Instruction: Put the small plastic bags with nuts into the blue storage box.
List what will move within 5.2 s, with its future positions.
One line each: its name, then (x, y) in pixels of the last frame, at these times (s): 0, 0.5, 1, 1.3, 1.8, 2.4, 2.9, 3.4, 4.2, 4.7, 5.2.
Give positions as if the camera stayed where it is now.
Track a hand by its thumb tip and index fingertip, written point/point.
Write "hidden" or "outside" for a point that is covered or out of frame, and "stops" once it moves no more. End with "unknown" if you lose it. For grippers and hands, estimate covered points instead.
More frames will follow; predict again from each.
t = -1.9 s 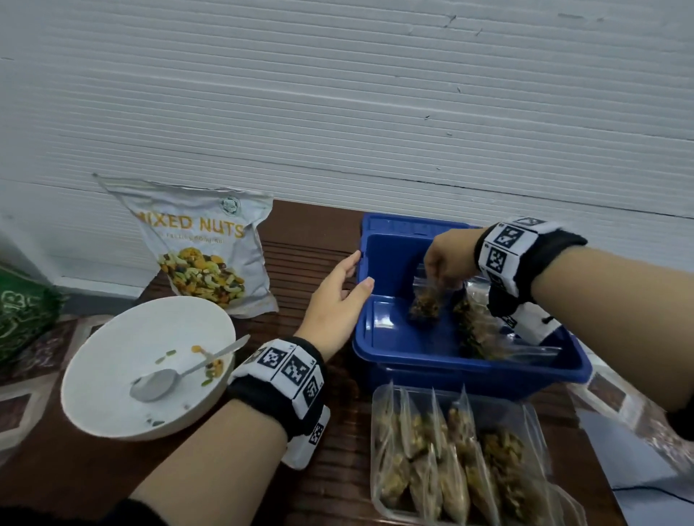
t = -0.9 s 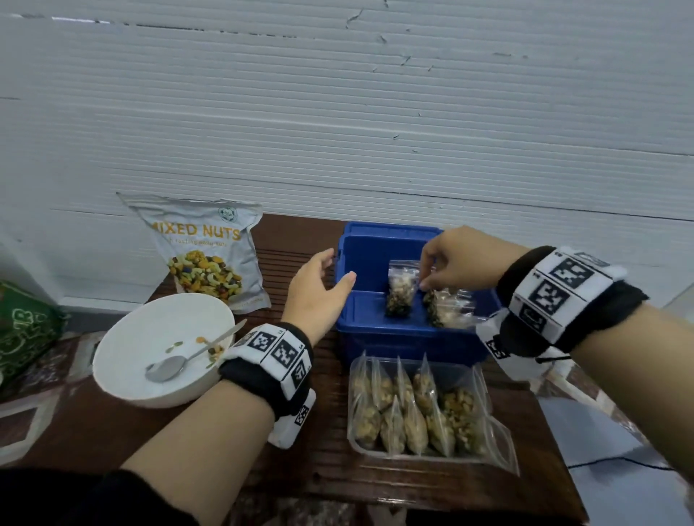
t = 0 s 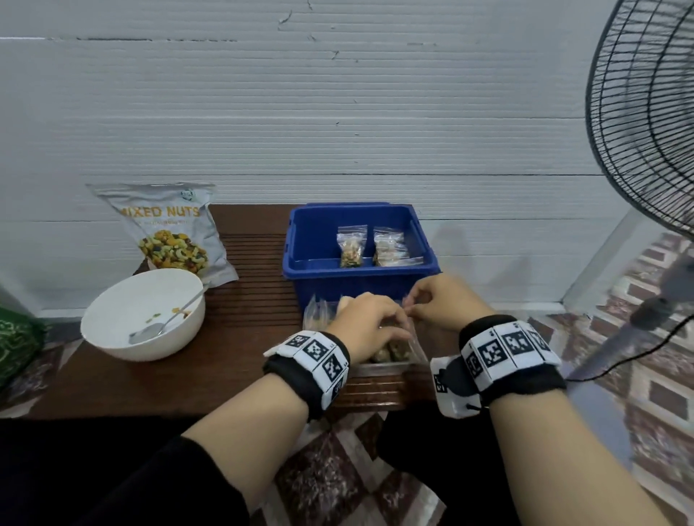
small zip bag of nuts: (399, 345) (370, 292) (358, 289) (356, 289) (357, 291) (367, 259) (356, 231) (351, 254) (349, 256) (352, 251) (352, 251)
left hand: (411, 336)/(411, 336) (361, 266)/(362, 267) (348, 271)/(345, 274) (350, 271)/(351, 269) (348, 271)/(353, 270) (309, 248)/(311, 251) (300, 232)/(289, 220) (296, 233)/(288, 218) (297, 234)/(288, 219) (295, 225)/(285, 223) (308, 250)/(290, 237)
right hand: (404, 313)/(405, 315) (380, 273)/(381, 279) (373, 273)/(373, 277) (370, 272)/(372, 276) (372, 274)/(363, 277) (381, 236)/(374, 239) (358, 212)/(356, 217) (359, 244)/(353, 246) (350, 232)/(354, 229) (351, 247)/(361, 248) (398, 305)/(402, 304)

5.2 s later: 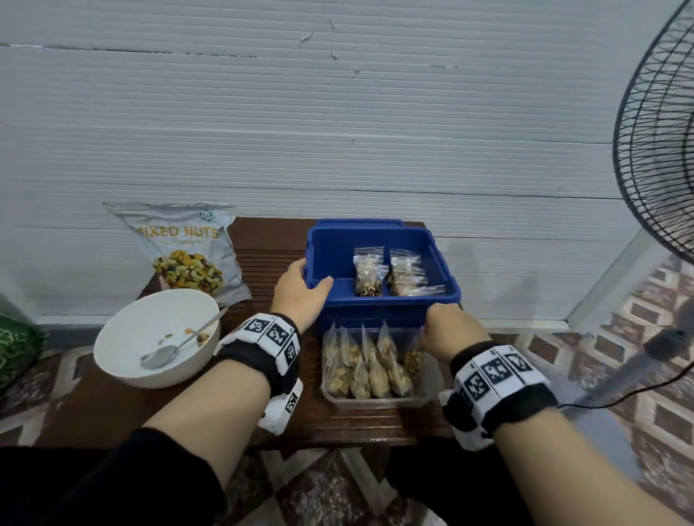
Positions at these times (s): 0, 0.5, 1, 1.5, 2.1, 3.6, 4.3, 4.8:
small zip bag of nuts: (414, 359) (405, 328) (380, 315) (381, 318) (378, 318) (372, 286) stops
small zip bag of nuts: (399, 377) (399, 377) (399, 377) (399, 377) (399, 377) (399, 377) (399, 376) (397, 344)
left hand: (330, 277)/(310, 262) (370, 289)/(369, 274) (369, 298)/(377, 290) (377, 301)/(373, 289) (370, 293)/(369, 282) (321, 255)/(323, 245) (347, 289)/(350, 285) (358, 300)/(362, 293)
right hand: (422, 336)/(425, 335) (416, 303)/(405, 292) (397, 300)/(404, 285) (385, 301)/(395, 284) (386, 298)/(387, 274) (367, 262)/(365, 262) (384, 362)/(407, 355) (407, 314)/(408, 321)

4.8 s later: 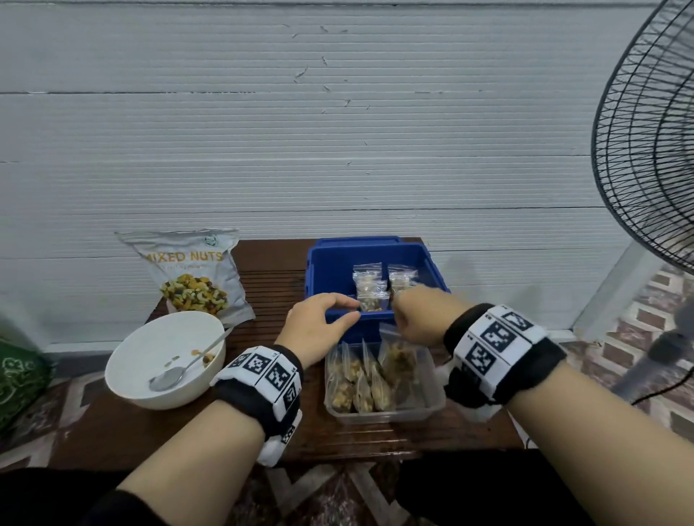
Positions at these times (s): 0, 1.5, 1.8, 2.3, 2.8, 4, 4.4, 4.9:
small zip bag of nuts: (397, 356) (368, 325) (371, 303) (377, 291) (376, 299) (372, 304) stops
left hand: (357, 314)/(360, 307) (356, 305)/(356, 308) (350, 291)/(351, 293) (316, 289)/(311, 268) (315, 292)/(312, 269) (329, 310)/(314, 283) (333, 320)/(316, 290) (351, 309)/(348, 300)
right hand: (403, 325)/(405, 333) (368, 306)/(358, 284) (380, 283)/(360, 268) (377, 276)/(369, 282) (376, 291)/(370, 299) (384, 345)/(374, 347) (402, 351)/(382, 364) (388, 334)/(387, 335)

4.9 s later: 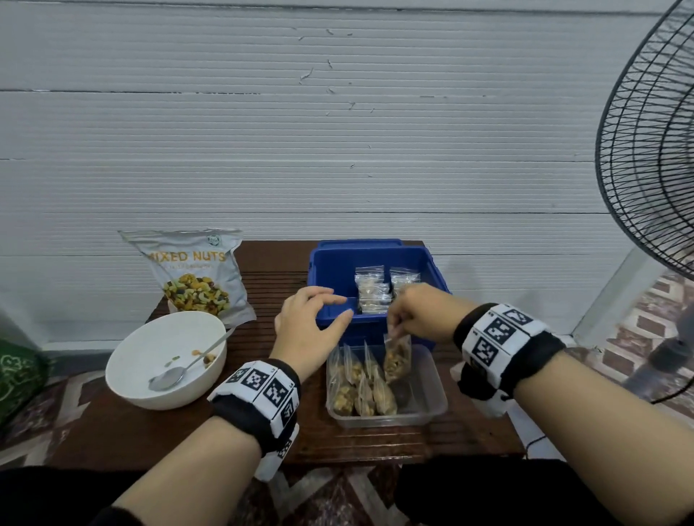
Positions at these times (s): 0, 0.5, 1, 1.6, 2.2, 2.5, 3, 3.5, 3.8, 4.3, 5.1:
small zip bag of nuts: (397, 356) (368, 334) (374, 324) (371, 333) (371, 338) (371, 337) (390, 277) (380, 301) (378, 302) (378, 305) (377, 311)
small zip bag of nuts: (384, 397) (384, 397) (384, 397) (384, 397) (384, 397) (384, 397) (384, 397) (384, 397) (384, 397) (384, 397) (387, 381)
left hand: (354, 312)/(351, 303) (368, 317)/(368, 319) (364, 308)/(366, 307) (364, 312)/(367, 314) (360, 309)/(366, 314) (365, 313)/(364, 316) (319, 286)/(319, 273) (315, 293)/(316, 277) (314, 294)/(315, 277) (326, 303)/(320, 286) (361, 343)/(366, 329)
right hand: (391, 337)/(390, 338) (376, 320)/(375, 316) (392, 314)/(393, 300) (372, 315)/(378, 317) (372, 315)/(374, 322) (388, 318)/(376, 322) (401, 259)/(393, 264) (386, 298)/(379, 311) (386, 310)/(381, 313) (360, 339)/(365, 340) (388, 353)/(385, 360)

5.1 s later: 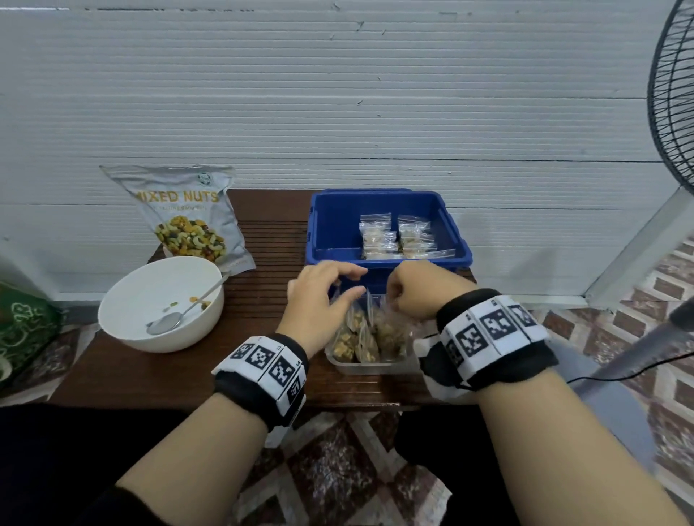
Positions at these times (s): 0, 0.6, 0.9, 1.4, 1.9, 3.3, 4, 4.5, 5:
small zip bag of nuts: (390, 331) (377, 295) (377, 282) (376, 289) (375, 296) (333, 234) (330, 227) stops
small zip bag of nuts: (376, 319) (376, 319) (376, 319) (376, 319) (376, 319) (376, 319) (376, 319) (385, 306) (354, 270)
left hand: (363, 290)/(369, 275) (363, 276)/(364, 277) (360, 268)/(363, 270) (365, 269)/(366, 270) (365, 269)/(368, 271) (309, 222)/(301, 213) (320, 257)/(302, 251) (331, 255)/(316, 247) (350, 253)/(348, 255)
right hand: (392, 301)/(388, 309) (384, 281)/(389, 280) (384, 271)/(395, 269) (377, 273)/(384, 274) (382, 268)/(377, 272) (336, 207)/(339, 205) (382, 291)/(355, 300) (383, 278)/(376, 284) (375, 253)/(364, 241)

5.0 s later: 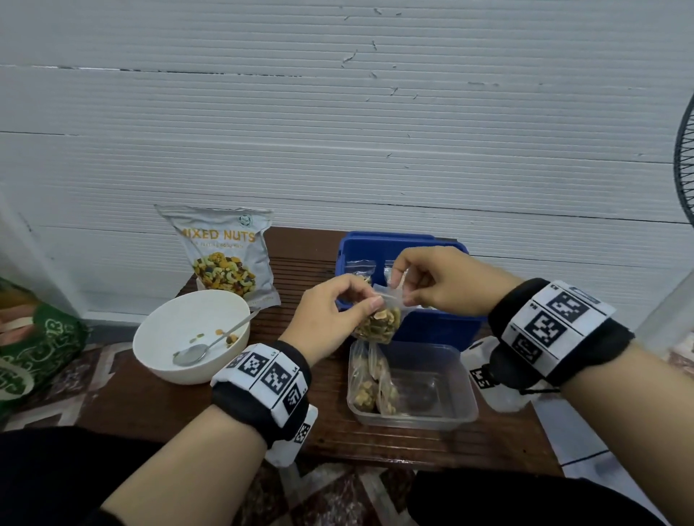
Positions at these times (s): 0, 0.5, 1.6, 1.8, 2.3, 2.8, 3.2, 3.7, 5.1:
small zip bag of nuts: (381, 318) (383, 322) (361, 287) (361, 288) (356, 285) stops
small zip bag of nuts: (388, 396) (388, 396) (388, 396) (388, 396) (388, 396) (388, 396) (386, 365) (340, 324) (336, 333)
left hand: (379, 302)/(377, 304) (373, 298)/(377, 302) (340, 282)/(333, 274) (339, 281)/(331, 273) (341, 286)/(333, 284) (348, 313)/(334, 300) (350, 316)/(336, 301) (332, 306)/(335, 309) (328, 316)/(329, 316)
right hand: (403, 303)/(393, 291) (376, 305)/(385, 304) (363, 263)/(360, 271) (364, 264)/(365, 265) (356, 247)/(366, 252) (391, 363)/(373, 367) (392, 345)/(396, 350) (360, 299)/(360, 309) (347, 317)/(336, 318)

